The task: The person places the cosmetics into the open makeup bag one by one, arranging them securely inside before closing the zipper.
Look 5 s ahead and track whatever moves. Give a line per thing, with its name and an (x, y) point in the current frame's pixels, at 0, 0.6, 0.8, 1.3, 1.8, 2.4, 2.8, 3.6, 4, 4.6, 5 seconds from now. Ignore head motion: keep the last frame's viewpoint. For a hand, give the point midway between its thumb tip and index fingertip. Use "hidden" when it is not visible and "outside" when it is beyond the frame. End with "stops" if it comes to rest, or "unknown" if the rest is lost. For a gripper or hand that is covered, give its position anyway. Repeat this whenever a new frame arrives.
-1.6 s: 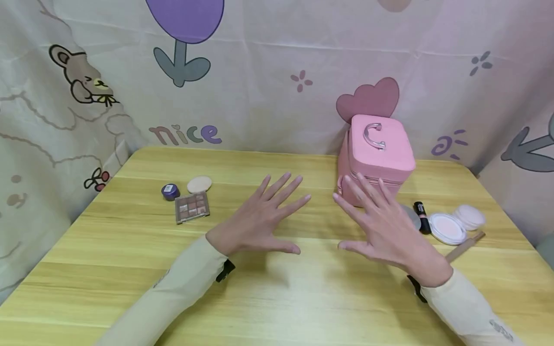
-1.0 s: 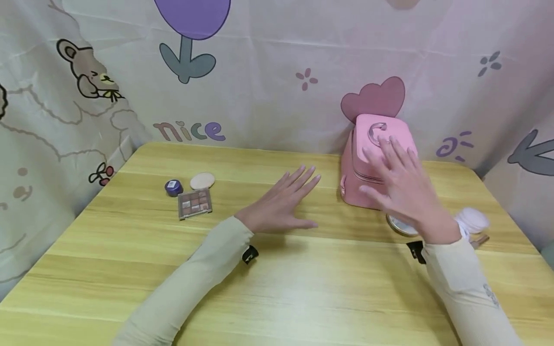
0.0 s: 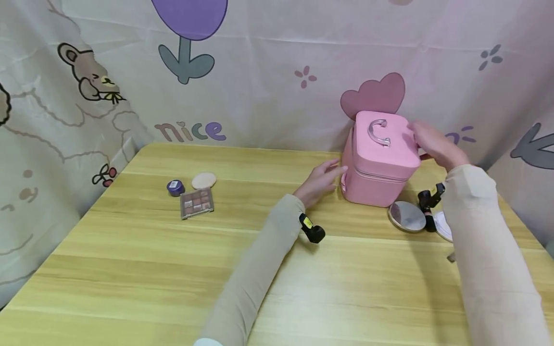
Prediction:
pink makeup bag: (379, 160) (379, 160) (376, 162) (359, 167) (347, 168) (322, 172) (309, 177) (284, 184) stops
left hand: (340, 163) (348, 160) (342, 161) (324, 166) (310, 169) (286, 176) (270, 182) (246, 194) stops
right hand: (405, 121) (396, 141) (391, 142) (373, 144) (363, 147) (341, 154) (328, 160) (306, 165) (304, 165) (268, 174) (253, 192)

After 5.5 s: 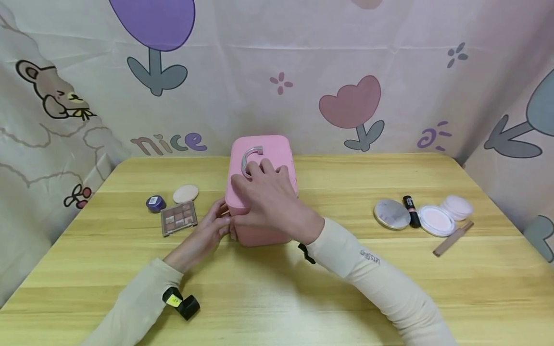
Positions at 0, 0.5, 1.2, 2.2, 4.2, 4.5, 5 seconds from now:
pink makeup bag: (261, 191) (264, 188) (280, 191) stops
left hand: (225, 207) (226, 205) (226, 205) (225, 206) (228, 202) (203, 195) (177, 201)
right hand: (232, 208) (241, 171) (334, 143) (352, 163) stops

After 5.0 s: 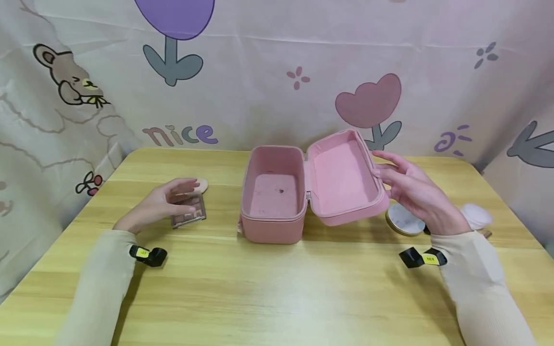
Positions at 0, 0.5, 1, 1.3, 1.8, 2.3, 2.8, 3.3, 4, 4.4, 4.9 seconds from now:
eyeshadow palette: (189, 212) (188, 210) (187, 210) (185, 209) (197, 185) (226, 184) (250, 182) (267, 186) (282, 192) (282, 192) (280, 208)
left hand: (188, 194) (178, 205) (179, 209) (177, 208) (185, 185) (217, 185) (242, 184) (260, 186) (275, 192) (275, 193) (281, 188)

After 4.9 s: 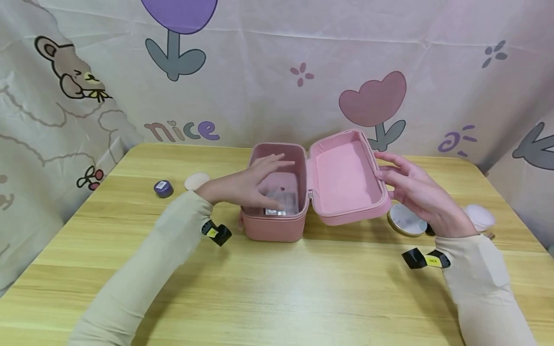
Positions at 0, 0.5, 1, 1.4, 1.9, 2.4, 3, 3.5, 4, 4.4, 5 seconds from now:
left hand: (282, 186) (281, 178) (274, 167) (236, 140) (209, 141) (199, 148) (189, 156) (189, 165) (192, 180) stops

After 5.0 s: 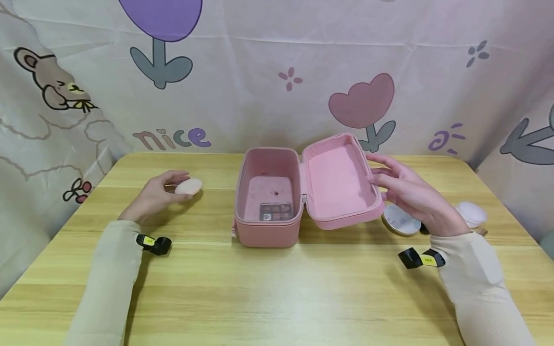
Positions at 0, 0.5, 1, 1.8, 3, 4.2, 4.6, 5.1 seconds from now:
round beige powder puff: (189, 187) (185, 183) (201, 178) (219, 179) (252, 189) (280, 194) (280, 209) (280, 209)
left hand: (182, 185) (178, 182) (193, 177) (212, 178) (249, 188) (277, 196) (279, 189) (279, 189)

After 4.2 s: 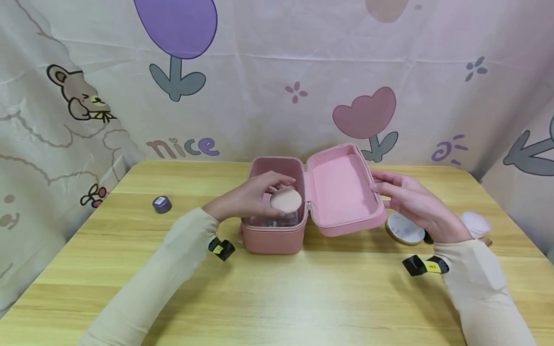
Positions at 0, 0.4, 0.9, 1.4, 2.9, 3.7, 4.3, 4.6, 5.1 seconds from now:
round beige powder puff: (286, 200) (285, 214) stops
left hand: (283, 201) (285, 194) (285, 194) (279, 185) (199, 167) (153, 182) (154, 194) (155, 197) (156, 200)

